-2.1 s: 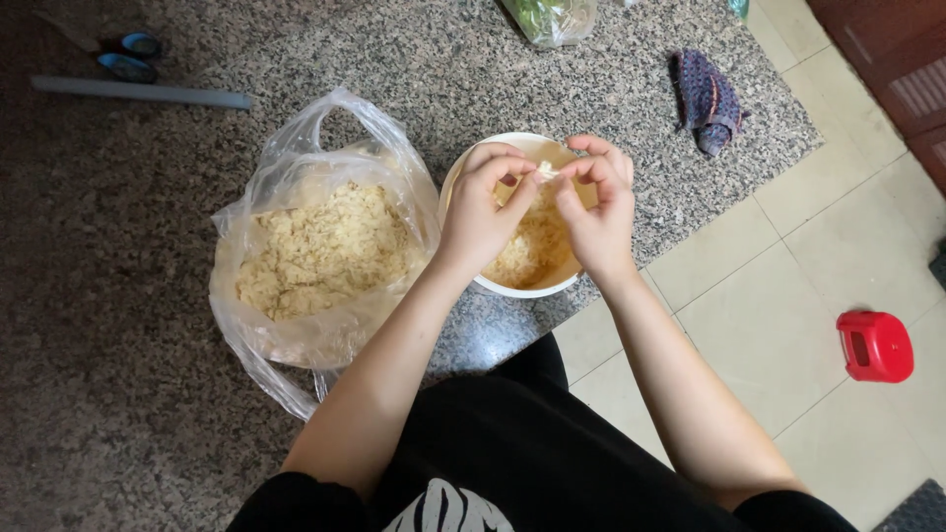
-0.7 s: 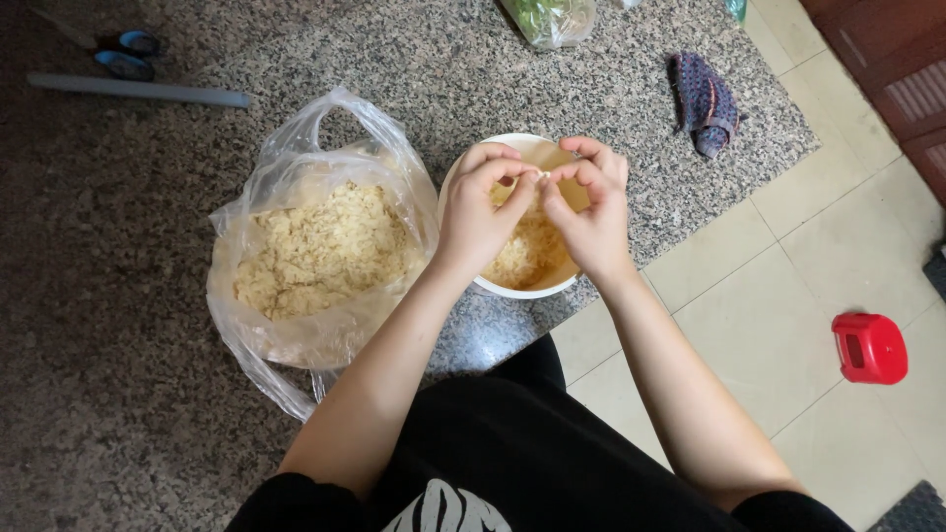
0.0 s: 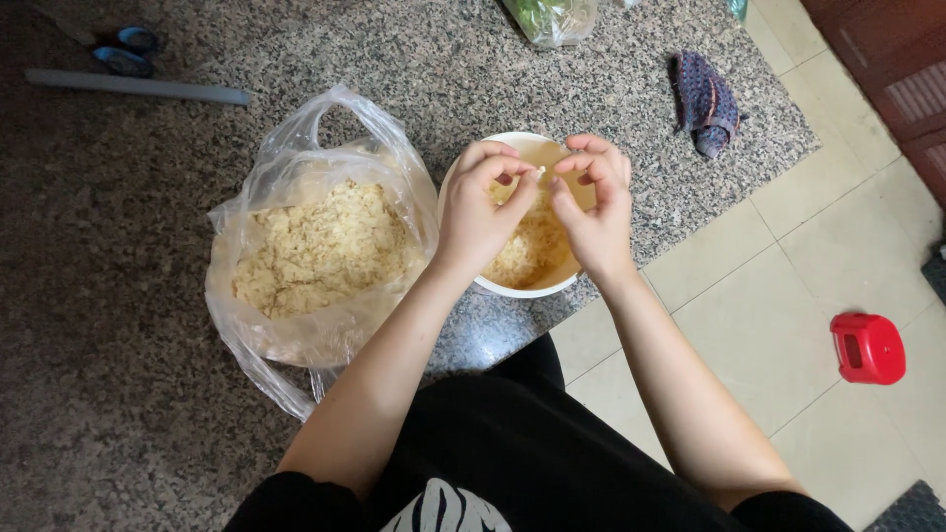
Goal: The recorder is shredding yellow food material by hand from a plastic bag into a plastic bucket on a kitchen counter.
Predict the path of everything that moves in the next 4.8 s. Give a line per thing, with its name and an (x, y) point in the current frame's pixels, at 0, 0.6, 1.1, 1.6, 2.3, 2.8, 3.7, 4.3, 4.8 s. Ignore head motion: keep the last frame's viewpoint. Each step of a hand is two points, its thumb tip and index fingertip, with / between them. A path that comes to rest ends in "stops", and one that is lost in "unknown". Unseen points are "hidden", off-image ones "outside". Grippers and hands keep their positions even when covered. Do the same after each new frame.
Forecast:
small pale yellow food piece: hidden hidden hidden hidden hidden (412, 188) (538, 152) (540, 157) (546, 162)
left hand: (534, 177)/(525, 173) (527, 183)/(527, 165) (481, 175)/(479, 163) (358, 244)/(355, 234) (381, 239)/(375, 240) (396, 191)/(390, 185) (527, 156)/(525, 153) (531, 164)/(529, 158) (535, 168)/(534, 162)
right hand: (555, 186)/(562, 173) (567, 181)/(563, 174) (568, 170)/(564, 171) (567, 170)/(562, 175) (571, 171)/(565, 178) (565, 174)/(562, 175) (587, 177)/(583, 183) (570, 174)/(573, 179) (550, 182)/(554, 165)

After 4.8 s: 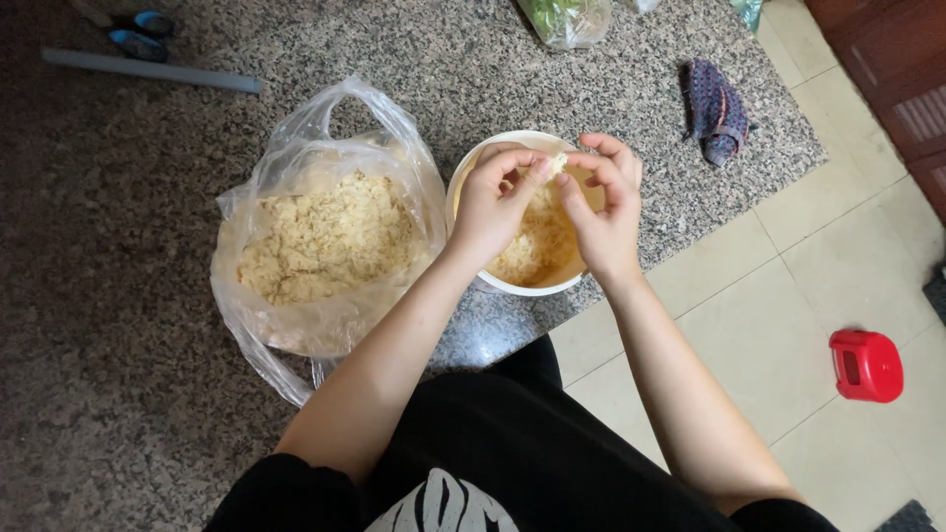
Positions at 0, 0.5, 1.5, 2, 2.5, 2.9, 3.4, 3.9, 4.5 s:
left hand: (546, 168)/(544, 162) (541, 164)/(540, 162) (408, 184)/(398, 161) (560, 191)/(552, 181) (555, 194)/(546, 185) (551, 189)/(542, 180) (550, 191)/(541, 182) (545, 188)/(536, 179) (542, 189)/(530, 183)
right hand: (561, 183)/(566, 166) (593, 180)/(590, 186) (572, 173)/(570, 180) (573, 173)/(571, 179) (599, 167)/(596, 169) (562, 185)/(566, 181) (561, 186)/(565, 183) (593, 166)/(591, 169) (576, 173)/(579, 179)

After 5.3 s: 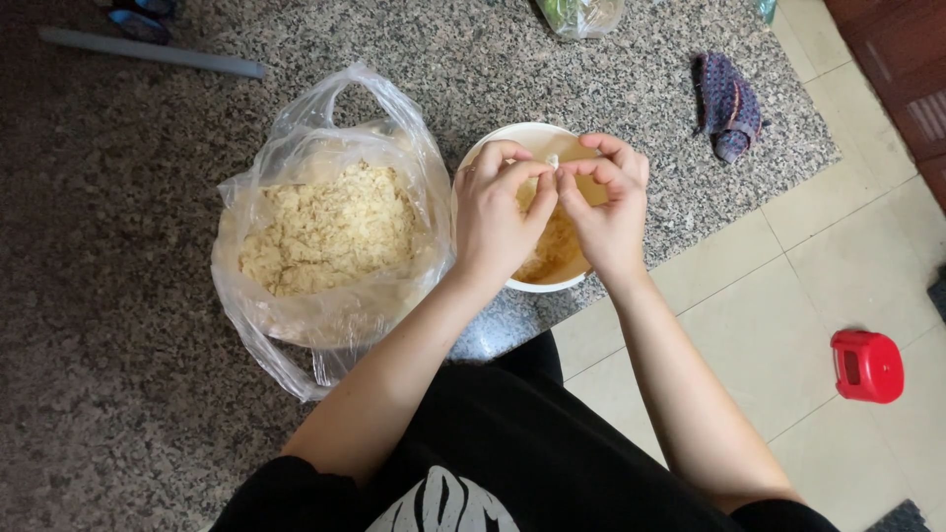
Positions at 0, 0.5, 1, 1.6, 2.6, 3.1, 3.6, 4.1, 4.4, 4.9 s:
small pale yellow food piece: (554, 163) (553, 163) (563, 165) (582, 158) hidden hidden hidden hidden hidden hidden
small pale yellow food piece: hidden hidden hidden hidden hidden hidden hidden (553, 143) (571, 152) (567, 155)
left hand: (552, 182)/(543, 173) (550, 181)/(542, 173) (546, 183)/(538, 173) (534, 175)/(531, 160) (419, 207)/(411, 192) (378, 211)/(368, 200) (378, 199)/(372, 199) (539, 154)/(538, 143) (557, 164)/(558, 154) (557, 163)/(551, 153)
right hand: (560, 180)/(563, 173) (559, 183)/(563, 176) (575, 177)/(579, 174) (607, 162)/(604, 169) (599, 161)/(586, 170) (598, 161)/(591, 169) (600, 160)/(589, 167) (586, 160)/(584, 165) (571, 168)/(577, 159) (584, 171)/(585, 165)

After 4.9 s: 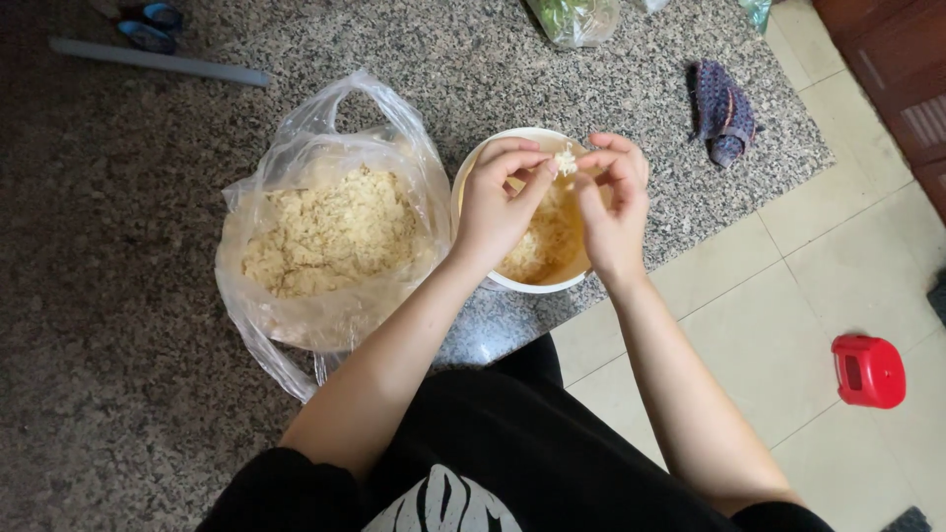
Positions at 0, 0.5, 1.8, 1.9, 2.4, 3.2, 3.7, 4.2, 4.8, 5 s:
right hand: (582, 177)/(582, 171) (583, 177)/(584, 165) (599, 182)/(602, 177) (595, 184)/(599, 166) (592, 177)/(590, 182) (562, 184)/(568, 182) (581, 180)/(583, 182) (570, 184)/(572, 184) stops

